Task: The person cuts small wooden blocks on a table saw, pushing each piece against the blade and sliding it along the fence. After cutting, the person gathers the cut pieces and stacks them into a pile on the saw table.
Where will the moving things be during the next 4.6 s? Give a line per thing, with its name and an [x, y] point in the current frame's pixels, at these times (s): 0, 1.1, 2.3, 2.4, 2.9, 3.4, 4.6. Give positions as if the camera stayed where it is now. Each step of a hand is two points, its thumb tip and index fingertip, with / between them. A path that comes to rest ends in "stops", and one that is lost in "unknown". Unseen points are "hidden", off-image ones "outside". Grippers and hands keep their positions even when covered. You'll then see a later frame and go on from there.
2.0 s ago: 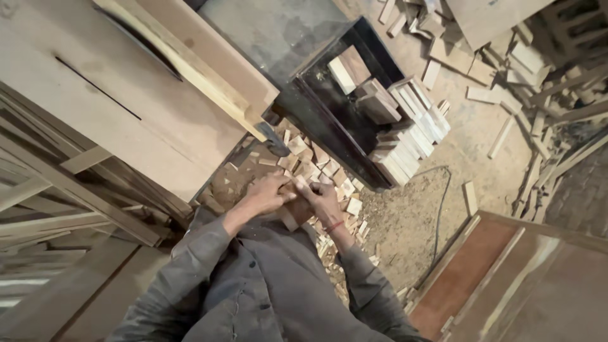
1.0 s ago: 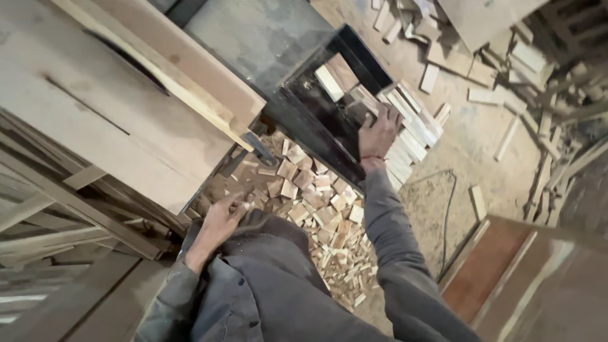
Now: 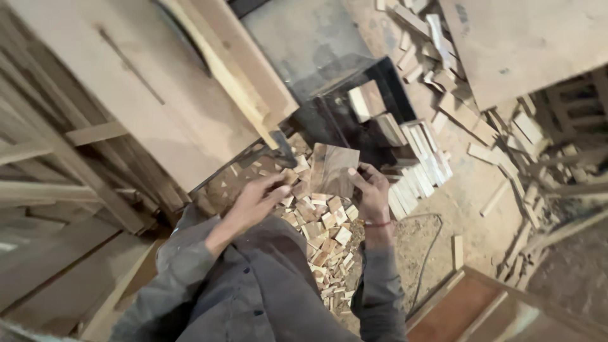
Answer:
brown square wooden block: [333, 170] [253, 142] [244, 79] [243, 78] [231, 69] [217, 54] [201, 41]
left hand: [287, 190]/[286, 177] [232, 160]/[228, 142] [253, 112]/[239, 84] [253, 112]/[240, 84] [242, 101]/[228, 72] [231, 86]/[213, 52] [238, 95]/[215, 55]
right hand: [353, 172]/[351, 165] [261, 143]/[261, 132] [246, 84]/[259, 79] [245, 83]/[260, 79] [230, 74]/[245, 67] [214, 60]/[228, 53] [195, 49]/[215, 39]

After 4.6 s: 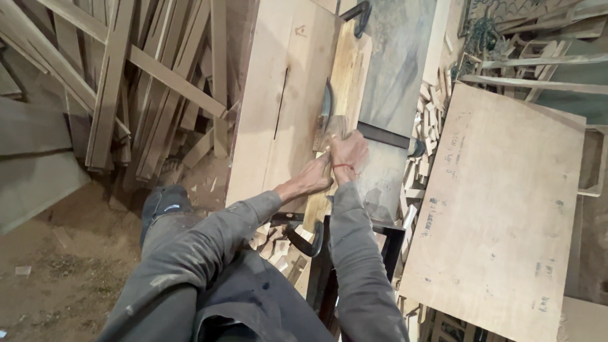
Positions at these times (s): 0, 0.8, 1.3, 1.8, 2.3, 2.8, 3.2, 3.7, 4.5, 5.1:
brown square wooden block: [333, 128] [337, 109] [280, 261] [302, 189] [299, 243] [310, 209] [309, 201] [313, 180] [316, 157] [320, 149]
left hand: [329, 176]/[335, 143] [254, 213]/[267, 188] [264, 261]/[270, 249] [284, 193]/[293, 184] [285, 241]/[282, 237] [295, 231]/[307, 202] [299, 233]/[307, 198] [302, 226]/[307, 191] [308, 203]/[313, 166] [317, 201]/[323, 162]
right hand: [332, 133]/[346, 138] [335, 106]/[349, 112] [289, 272]/[292, 261] [303, 278]/[311, 267] [304, 258]/[308, 248] [312, 208]/[318, 203] [314, 209]/[320, 212] [320, 183]/[323, 192] [323, 163]/[328, 166] [328, 153]/[332, 157]

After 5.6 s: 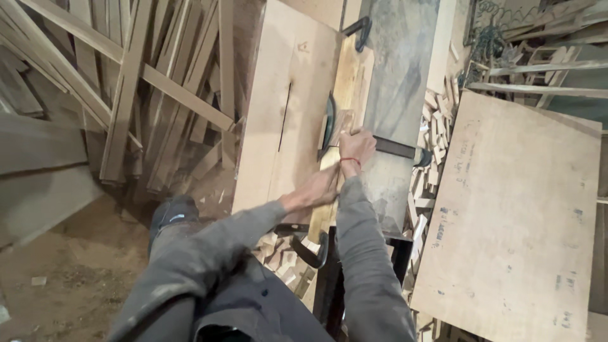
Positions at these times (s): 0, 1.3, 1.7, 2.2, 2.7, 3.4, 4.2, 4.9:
brown square wooden block: [343, 123] [310, 115] [308, 213] [324, 194] [325, 178] [330, 159] [333, 142] [337, 132]
left hand: [343, 186]/[344, 158] [310, 117]/[302, 113] [291, 213]/[295, 214] [301, 217]/[315, 199] [318, 212]/[325, 186] [325, 199]/[331, 172] [329, 184]/[335, 150] [337, 174]/[340, 146]
right hand: [346, 128]/[353, 128] [311, 267]/[320, 252] [306, 242]/[311, 231] [328, 195]/[337, 191] [327, 187]/[334, 186] [332, 165]/[340, 166] [334, 148]/[343, 148] [334, 134]/[345, 135]

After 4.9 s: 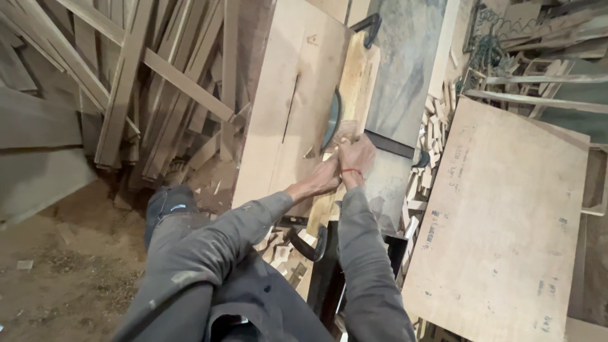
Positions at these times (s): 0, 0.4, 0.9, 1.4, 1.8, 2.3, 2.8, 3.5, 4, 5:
brown square wooden block: [347, 132] [354, 153] [314, 144] [311, 211] [314, 197] [330, 173] [330, 165] [337, 144] [341, 136] [341, 173]
left hand: [345, 174]/[348, 146] [321, 187]/[326, 170] [301, 149]/[307, 141] [298, 217]/[300, 215] [297, 218]/[298, 224] [324, 198]/[331, 167] [328, 207]/[332, 173] [338, 182]/[337, 147] [340, 185]/[343, 146] [320, 186]/[322, 156]
right hand: [344, 134]/[354, 135] [359, 161]/[369, 157] [316, 246]/[322, 235] [298, 241]/[302, 232] [320, 211]/[320, 209] [335, 181]/[341, 183] [335, 172]/[341, 175] [343, 147]/[348, 149] [345, 141]/[350, 143] [357, 182]/[360, 178]

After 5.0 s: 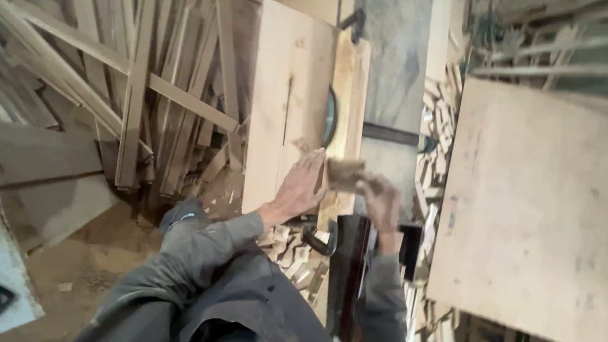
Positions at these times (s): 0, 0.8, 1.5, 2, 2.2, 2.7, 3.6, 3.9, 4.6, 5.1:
two-tone wooden block with pale edge: [390, 248] [390, 248] [384, 241] [371, 232] [372, 227] [371, 258] [319, 241] [312, 225] [330, 193] [334, 175]
left hand: [324, 190]/[323, 161] [266, 254]/[263, 254] [274, 271]/[276, 256] [288, 267]/[290, 257] [285, 265]/[291, 251] [283, 254]/[290, 244] [304, 246]/[311, 233] [301, 229]/[307, 219] [308, 204]/[313, 185] [329, 198]/[334, 171]
right hand: [360, 182]/[364, 178] [335, 271]/[338, 264] [376, 241]/[395, 235] [364, 234]/[386, 232] [359, 228]/[389, 226] [381, 262]/[370, 250] [334, 256]/[330, 243] [326, 239]/[321, 238] [335, 203]/[341, 199] [341, 183]/[347, 183]

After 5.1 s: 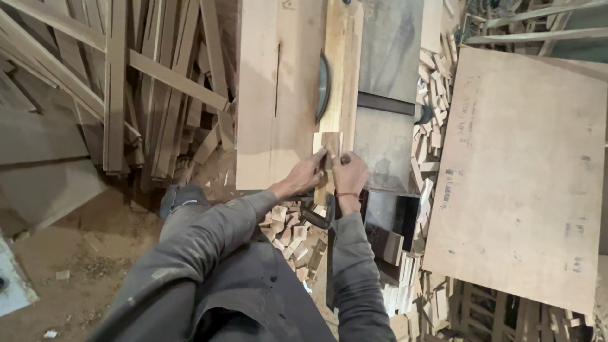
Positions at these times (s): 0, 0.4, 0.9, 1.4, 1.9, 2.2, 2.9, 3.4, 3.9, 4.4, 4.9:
two-tone wooden block with pale edge: [328, 147] [328, 141] [330, 125] [332, 111] [334, 100] [336, 92] [364, 69] [302, 200] [283, 147] [299, 178] [306, 185]
pale narrow wood offcut: hidden hidden hidden hidden hidden [315, 95] [315, 95] [315, 95] [311, 142] hidden hidden
left hand: [323, 171]/[327, 143] [331, 177]/[330, 151] [328, 159]/[330, 133] [332, 144]/[337, 114] [333, 149]/[336, 111] [333, 142]/[336, 107] [281, 167]/[291, 150] [291, 198]/[294, 184] [273, 149]/[270, 139] [287, 183]/[284, 172] [296, 193]/[297, 187]
right hand: [335, 155]/[341, 155] [332, 149]/[341, 152] [337, 132]/[343, 133] [339, 119]/[344, 119] [336, 104]/[345, 106] [338, 95]/[346, 96] [362, 68]/[374, 74] [314, 210]/[316, 200] [292, 174]/[295, 163] [307, 182]/[313, 174] [317, 187]/[317, 180]

